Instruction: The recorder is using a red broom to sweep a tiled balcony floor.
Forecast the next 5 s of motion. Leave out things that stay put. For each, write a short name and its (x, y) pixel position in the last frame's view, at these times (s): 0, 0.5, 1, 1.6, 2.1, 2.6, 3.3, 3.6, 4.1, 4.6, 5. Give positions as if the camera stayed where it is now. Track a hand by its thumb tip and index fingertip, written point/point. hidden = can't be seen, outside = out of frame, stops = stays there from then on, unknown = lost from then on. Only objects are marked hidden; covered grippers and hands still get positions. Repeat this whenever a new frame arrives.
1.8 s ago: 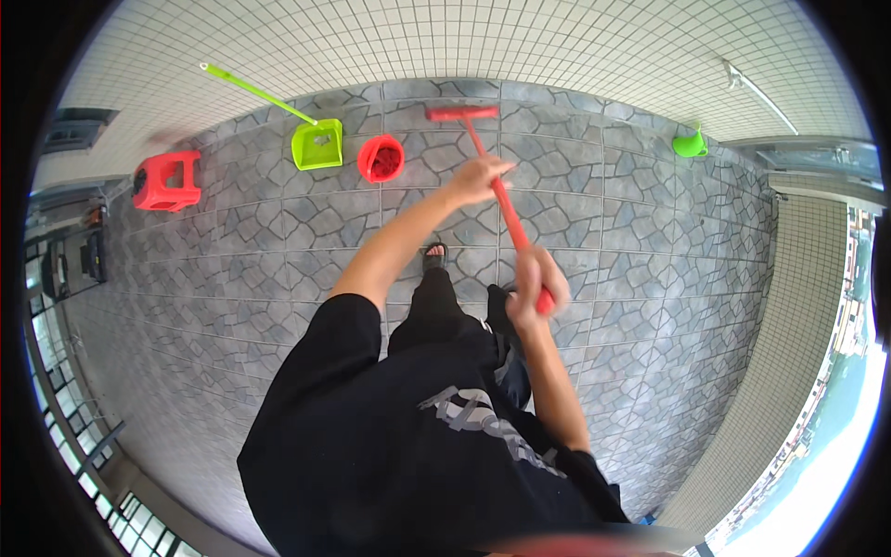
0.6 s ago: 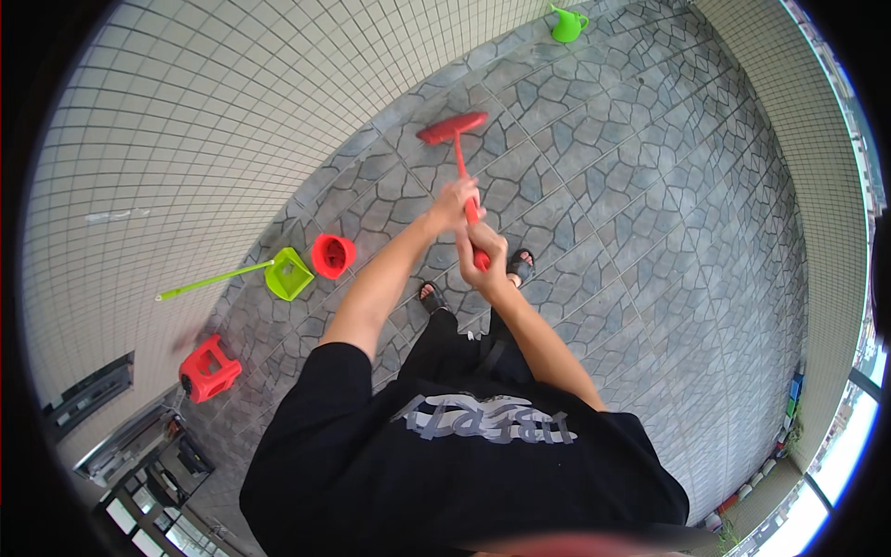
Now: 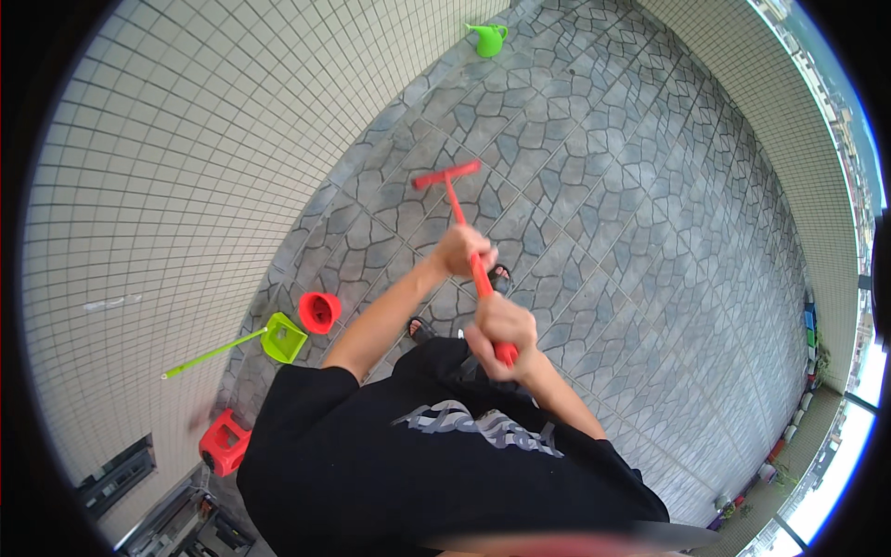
red broom: (475, 260) (450, 233) (406, 381) (455, 395) (483, 471) (469, 483) (466, 499) (463, 517) (468, 495) (539, 510) (479, 550)
left hand: (491, 254)/(473, 257) (464, 237)/(451, 237) (436, 363)/(420, 371) (464, 369)/(453, 375) (485, 432)/(475, 442) (481, 452)/(472, 459) (482, 471)/(473, 474) (481, 484)/(471, 491) (473, 464)/(465, 469) (544, 482)/(536, 487) (488, 514)/(481, 522)
right hand: (463, 328)/(487, 339) (428, 266)/(441, 282) (380, 456)/(410, 463) (448, 462)/(469, 469) (488, 538)/(509, 538) (464, 533)/(482, 539) (458, 546)/(473, 552) outside (482, 544)/(497, 544) (553, 552)/(568, 551) outside

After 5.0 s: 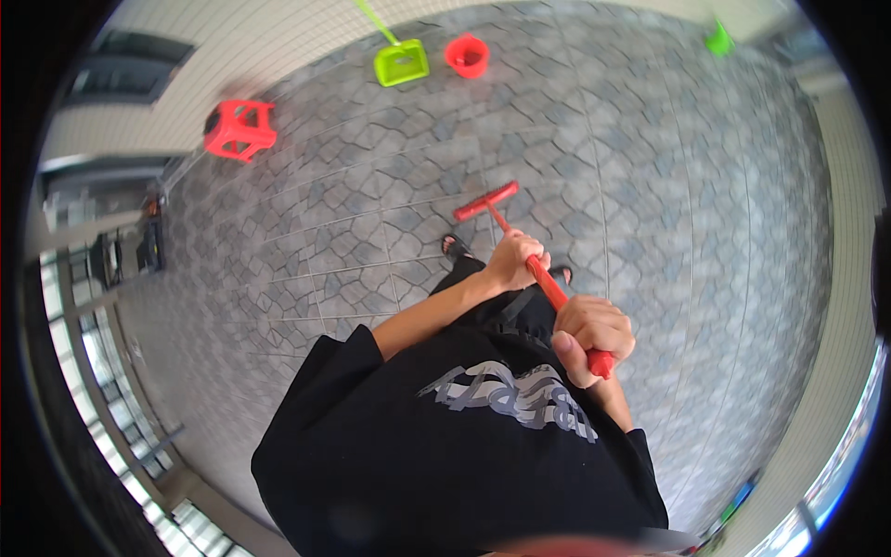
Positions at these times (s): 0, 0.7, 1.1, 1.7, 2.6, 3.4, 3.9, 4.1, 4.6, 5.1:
red broom: (533, 263) (306, 244) (234, 185) (221, 102) (238, 63) (249, 109) (231, 146) (241, 154) (291, 166) (225, 215)
left hand: (546, 258)/(527, 264) (354, 241)/(352, 240) (279, 198)/(275, 194) (252, 110)/(254, 108) (268, 79)/(270, 76) (287, 125)/(284, 127) (258, 155)/(253, 152) (270, 158)/(268, 157) (337, 177)/(342, 179) (256, 214)/(259, 214)
right hand: (550, 330)/(576, 349) (254, 234)/(267, 220) (176, 167)/(188, 150) (187, 95)/(190, 95) (194, 75)/(192, 81) (193, 119)/(193, 127) (202, 158)/(207, 162) (211, 167)/(218, 172) (226, 186)/(228, 195) (199, 230)/(205, 235)

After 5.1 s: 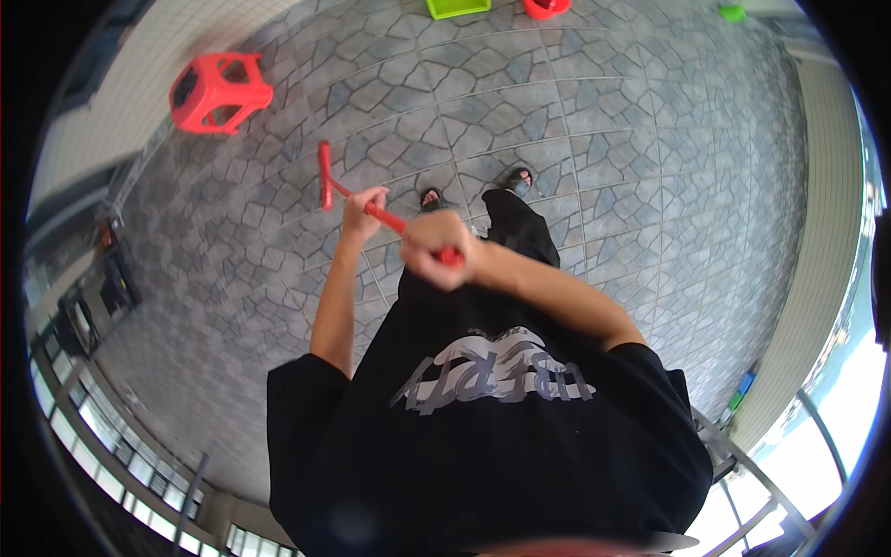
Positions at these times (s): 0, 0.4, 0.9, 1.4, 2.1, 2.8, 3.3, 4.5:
red broom: (373, 210) (407, 199) (501, 231) (510, 264) (518, 332) (600, 304) (662, 276) (669, 259)
left hand: (386, 196)/(388, 195) (434, 180)/(439, 176) (494, 204)/(496, 200) (497, 243)/(496, 240) (502, 290)/(507, 289) (596, 262)/(595, 261) (620, 248)/(618, 250) (623, 236)/(627, 239)
right hand: (409, 257)/(434, 263) (405, 266)/(433, 270) (549, 339)/(568, 338) (546, 314)/(561, 314) (527, 434)/(544, 427) (615, 354)/(618, 352) (718, 328)/(710, 326) (712, 313)/(709, 314)

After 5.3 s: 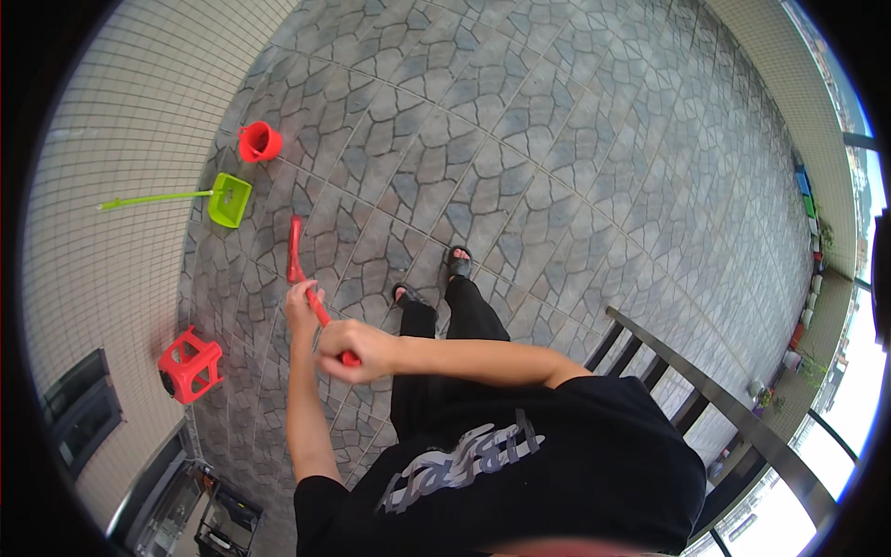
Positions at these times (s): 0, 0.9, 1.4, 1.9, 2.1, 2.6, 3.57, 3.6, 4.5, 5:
red broom: (310, 295) (325, 308) (433, 210) (439, 272) (476, 265) (557, 217) (647, 180) (645, 187) (673, 129) (689, 59)
left hand: (325, 290)/(322, 286) (336, 283)/(334, 291) (440, 211)/(435, 229) (437, 261)/(440, 277) (469, 247)/(466, 255) (530, 204)/(537, 222) (613, 171)/(620, 184) (610, 176)/(613, 188) (639, 136)/(642, 144) (656, 68)/(661, 77)
right hand: (329, 360)/(348, 358) (313, 389)/(338, 388) (472, 229)/(497, 224) (503, 267)/(521, 246) (537, 274)/(555, 261) (679, 224)/(693, 197) (736, 173)/(742, 152) (725, 178)/(732, 159) (734, 119)/(738, 110) (744, 62)/(747, 58)

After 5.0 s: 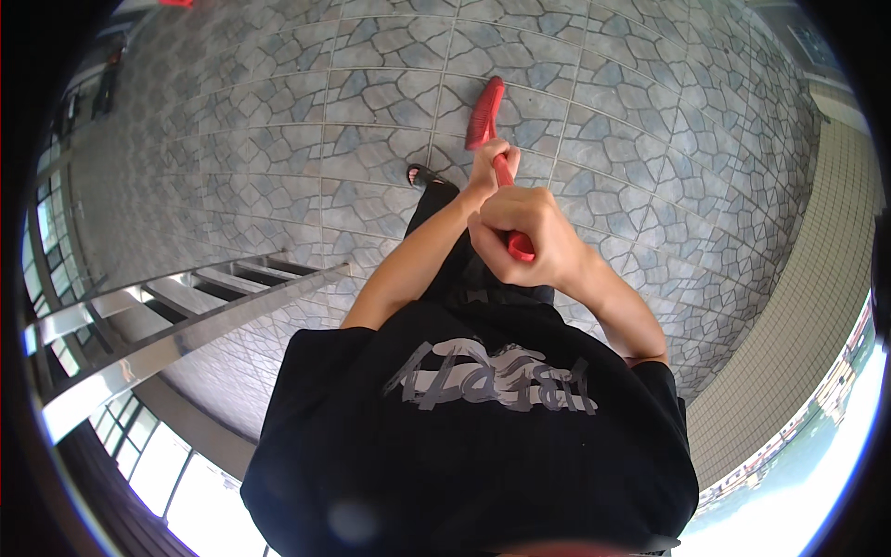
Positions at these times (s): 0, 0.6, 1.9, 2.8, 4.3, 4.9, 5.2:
red broom: (498, 163) (543, 175) (453, 330) (377, 429) (405, 449) (414, 452) (427, 456)
left hand: (512, 155)/(501, 164) (552, 183)/(538, 170) (473, 300)/(455, 302) (405, 394)/(396, 398) (422, 421)/(413, 423) (428, 423)/(420, 424) (441, 425)/(434, 427)
right hand: (478, 230)/(502, 242) (529, 250)/(537, 277) (417, 408)/(428, 413) (370, 485)/(382, 491) (391, 486)/(394, 488) (405, 490)/(413, 493) (418, 493)/(425, 495)

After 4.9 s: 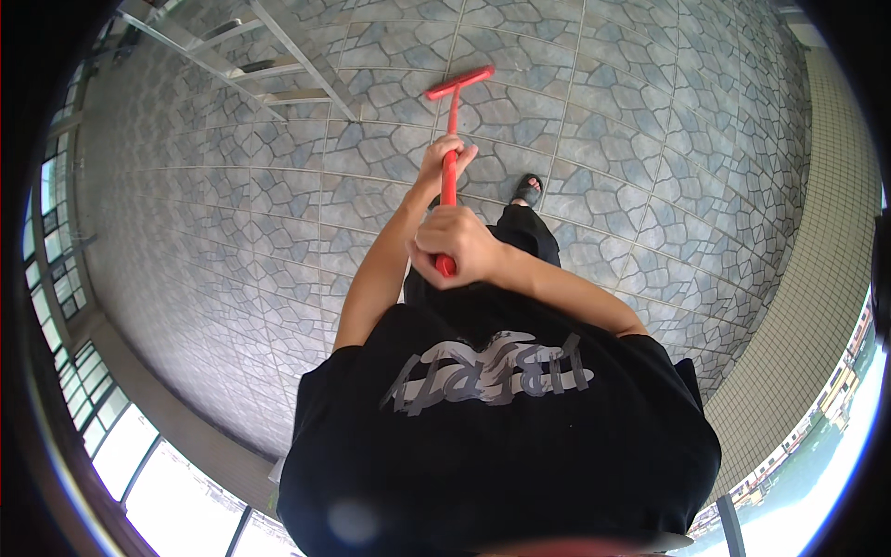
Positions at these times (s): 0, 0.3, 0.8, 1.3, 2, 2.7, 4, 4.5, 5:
red broom: (450, 160) (480, 175) (433, 170) (406, 238) (411, 292) (365, 292) (360, 310) (444, 366) (551, 392)
left hand: (475, 151)/(457, 160) (499, 165)/(484, 174) (475, 156)/(463, 160) (463, 226)/(448, 231) (443, 266)/(427, 273) (408, 273)/(392, 271) (388, 291)/(379, 282) (456, 329)/(446, 324) (552, 327)/(552, 322)
right hand: (415, 254)/(442, 260) (460, 248)/(482, 255) (391, 259)/(415, 263) (353, 342)/(368, 356) (365, 387)/(379, 402) (305, 367)/(312, 385) (291, 355)/(297, 369) (391, 418)/(391, 429) (500, 479)/(483, 479)

